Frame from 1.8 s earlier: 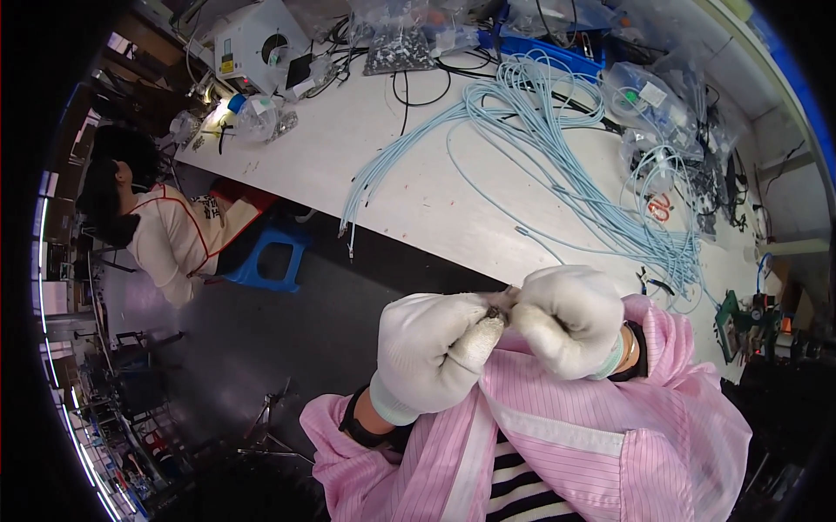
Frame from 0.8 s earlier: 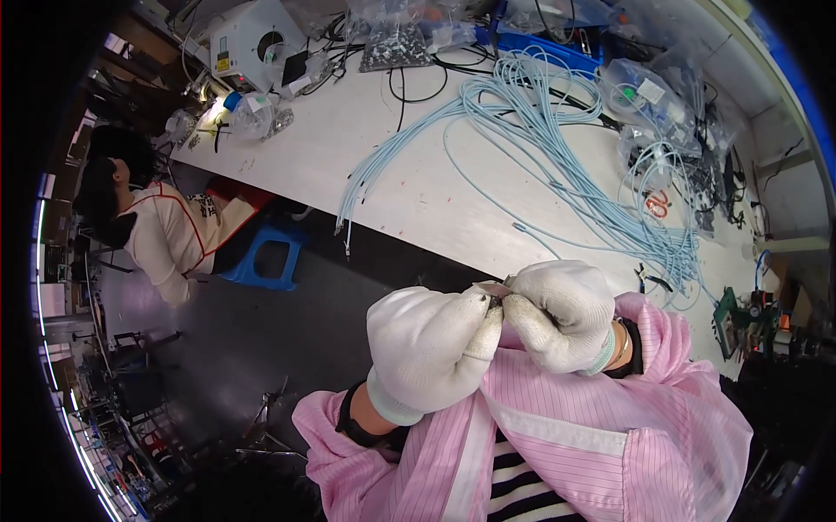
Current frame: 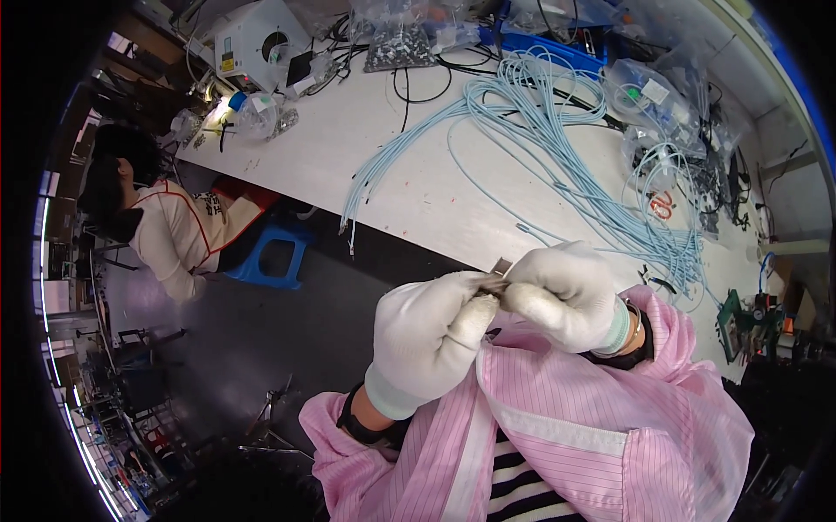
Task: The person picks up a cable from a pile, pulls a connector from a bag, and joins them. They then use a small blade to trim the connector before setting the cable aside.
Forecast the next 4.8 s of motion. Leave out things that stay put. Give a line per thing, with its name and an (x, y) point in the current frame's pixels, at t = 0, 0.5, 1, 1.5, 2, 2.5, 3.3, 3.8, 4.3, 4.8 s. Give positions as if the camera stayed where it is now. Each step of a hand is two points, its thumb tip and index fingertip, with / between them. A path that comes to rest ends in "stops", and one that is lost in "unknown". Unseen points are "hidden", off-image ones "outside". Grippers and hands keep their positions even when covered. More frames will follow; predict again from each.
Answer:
black and silver cable connector: (499, 273) (483, 284) (488, 286) (488, 285) (503, 287) (475, 281) (458, 303) (486, 271) (479, 275) (471, 266)
small metal blade: (494, 286) (487, 290) (479, 293) (492, 266) (506, 236) (489, 289) (459, 306) (486, 272) (476, 276) (480, 256)
left hand: (490, 301)/(486, 297) (467, 308)/(479, 305) (476, 306)/(485, 304) (480, 307)/(489, 306) (496, 313)/(503, 315) (462, 305)/(472, 306) (459, 314)/(462, 317) (472, 289)/(480, 292) (463, 285)/(469, 283) (464, 285)/(464, 295)
right hand: (509, 299)/(517, 311) (512, 296)/(512, 301) (497, 303)/(506, 315) (525, 272)/(528, 283) (498, 268)/(511, 272) (511, 293)/(514, 303) (482, 316)/(485, 315) (508, 287)/(508, 291) (497, 287)/(495, 290) (488, 272)/(497, 286)

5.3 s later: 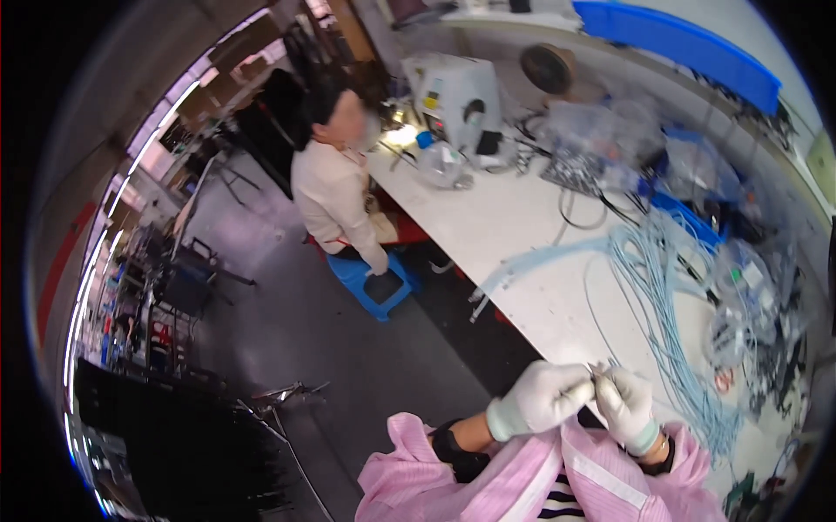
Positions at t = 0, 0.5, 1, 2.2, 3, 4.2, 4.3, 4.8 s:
black and silver cable connector: (597, 371) (597, 378) (596, 387) stops
small metal blade: (596, 368) (594, 381) (592, 392) stops
right hand: (600, 379)/(599, 397) (609, 392)/(607, 394) (610, 401)/(609, 406) (605, 400)/(605, 405) (601, 406)/(604, 410) (601, 399)/(602, 404) stops

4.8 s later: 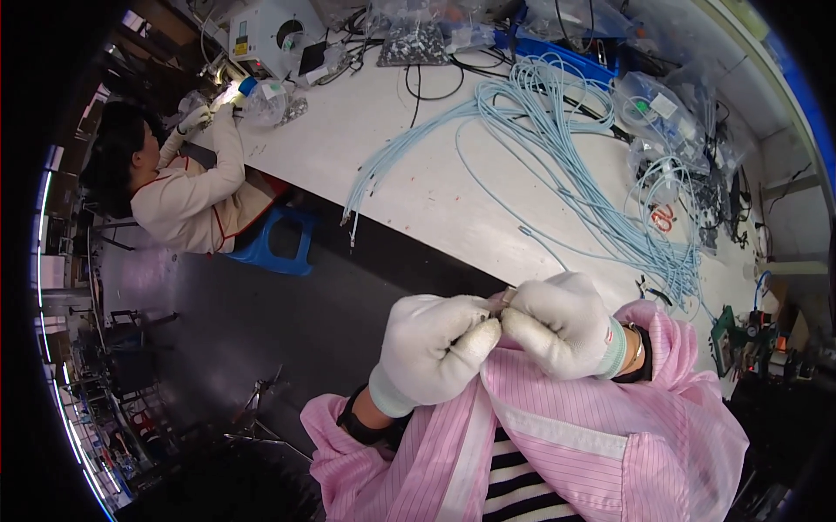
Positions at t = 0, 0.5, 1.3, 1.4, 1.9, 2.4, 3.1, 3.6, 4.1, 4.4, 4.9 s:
black and silver cable connector: (503, 301) (477, 289) (321, 307) (304, 313) (271, 322) (267, 309) (272, 281) (264, 269) (261, 262) (263, 253) (268, 256)
small metal blade: (494, 305) (508, 249) (328, 274) (297, 321) (264, 329) (257, 316) (253, 282) (256, 269) stops
left hand: (493, 322)/(487, 324) (462, 312)/(472, 312) (317, 330)/(324, 330) (298, 336)/(302, 335) (272, 344)/(269, 342) (268, 332)/(264, 326) (264, 310)/(265, 298) (261, 293)/(258, 284) (263, 280)/(259, 276) (262, 273)/(260, 266) (267, 279)/(265, 267)
right hand: (509, 315)/(521, 328) (516, 269)/(508, 280) (334, 286)/(329, 293) (310, 309)/(308, 313) (272, 333)/(275, 332) (260, 317)/(270, 315) (261, 278)/(268, 280) (264, 266)/(271, 268) (267, 267)/(277, 270) (264, 264)/(279, 262) (263, 269)/(280, 269)

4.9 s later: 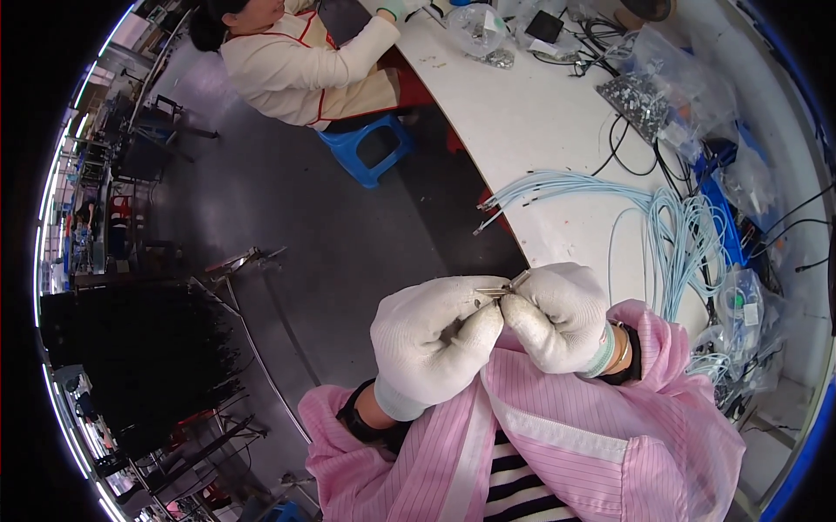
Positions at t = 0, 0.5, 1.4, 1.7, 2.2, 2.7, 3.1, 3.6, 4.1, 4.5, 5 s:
black and silver cable connector: (512, 286) (518, 285) (514, 283) (516, 284) (514, 281) (520, 279) (519, 277) (521, 280) (526, 275) (522, 287) (528, 292)
small metal blade: (492, 291) (510, 289) (503, 288) (511, 286) (509, 282) (508, 281) (511, 279) (513, 282) (505, 283) hidden hidden
left hand: (492, 308)/(496, 291) (483, 307)/(500, 297) (478, 302)/(498, 291) (484, 301)/(499, 290) (491, 306)/(493, 294) (497, 302)/(502, 292) (498, 297)/(500, 285) (502, 302)/(503, 289) (506, 300)/(511, 285) (496, 293)/(516, 293) (510, 308)/(530, 331)
right hand: (504, 302)/(515, 311) (522, 302)/(529, 308) (511, 302)/(519, 310) (514, 303)/(521, 311) (524, 296)/(528, 306) (520, 296)/(527, 311) (521, 296)/(527, 305) (520, 294)/(528, 304) (520, 300)/(531, 308) (533, 270)/(528, 263) (533, 261)/(512, 275)

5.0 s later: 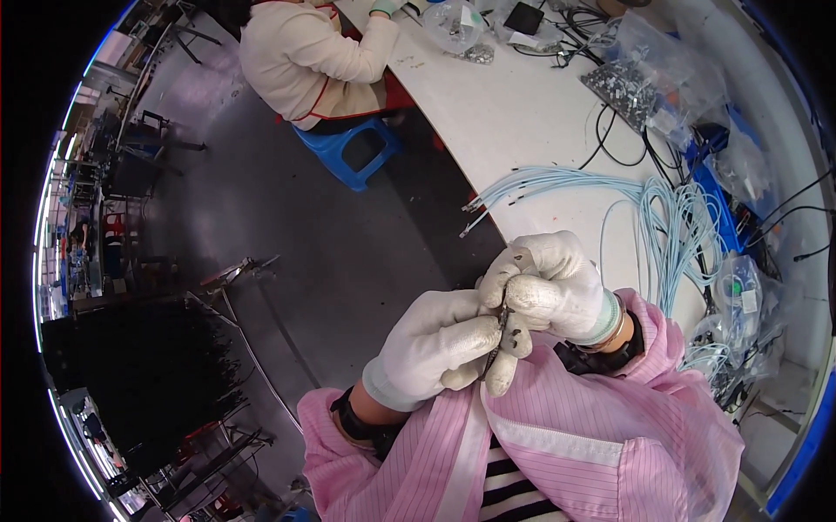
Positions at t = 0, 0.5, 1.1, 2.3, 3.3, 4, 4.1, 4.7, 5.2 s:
black and silver cable connector: (504, 309) (506, 295) (496, 286) (506, 292) (507, 295) (507, 295) (507, 295) (508, 299) (510, 313)
small metal blade: hidden hidden (508, 290) (499, 304) (499, 306) (498, 306) (499, 307) (496, 310) (493, 332)
left hand: (487, 326)/(510, 347) (491, 314)/(506, 340) (477, 314)/(505, 330) (481, 328)/(505, 343) (488, 324)/(506, 339) (483, 330)/(498, 346) (484, 329)/(498, 344) (484, 333)/(505, 346) (490, 338)/(505, 357)
right hand: (507, 278)/(487, 292) (524, 259)/(508, 253) (535, 277)/(529, 288) (512, 313)/(515, 320) (512, 313)/(513, 321) (513, 319)/(516, 325) (513, 319)/(517, 325) (510, 322)/(519, 329) (509, 340)/(528, 340)

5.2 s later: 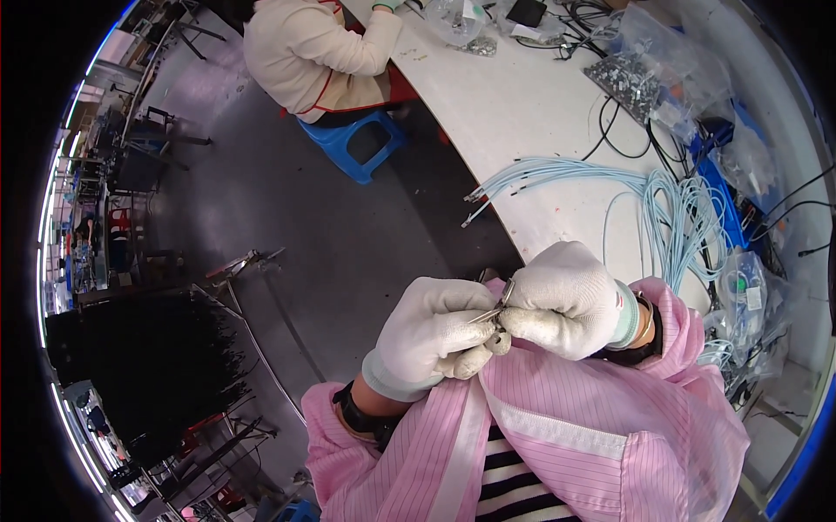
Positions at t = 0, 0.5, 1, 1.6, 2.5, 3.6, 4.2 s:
black and silver cable connector: (506, 296) (504, 281) (510, 288) (502, 279) (502, 261) (502, 263) (502, 271)
small metal blade: (487, 316) (496, 294) (494, 308) (495, 296) hidden (497, 265) (495, 274)
left hand: (484, 321)/(500, 341) (482, 316)/(494, 333) (485, 319)/(500, 334) (477, 312)/(497, 322) (482, 293)/(509, 298) (487, 289)/(493, 298) (498, 291)/(493, 286)
right hand: (503, 323)/(523, 324) (506, 304)/(514, 310) (509, 309)/(531, 312) (508, 299)/(523, 310) (544, 258)/(545, 273) (515, 276)/(520, 280) (514, 283)/(517, 285)

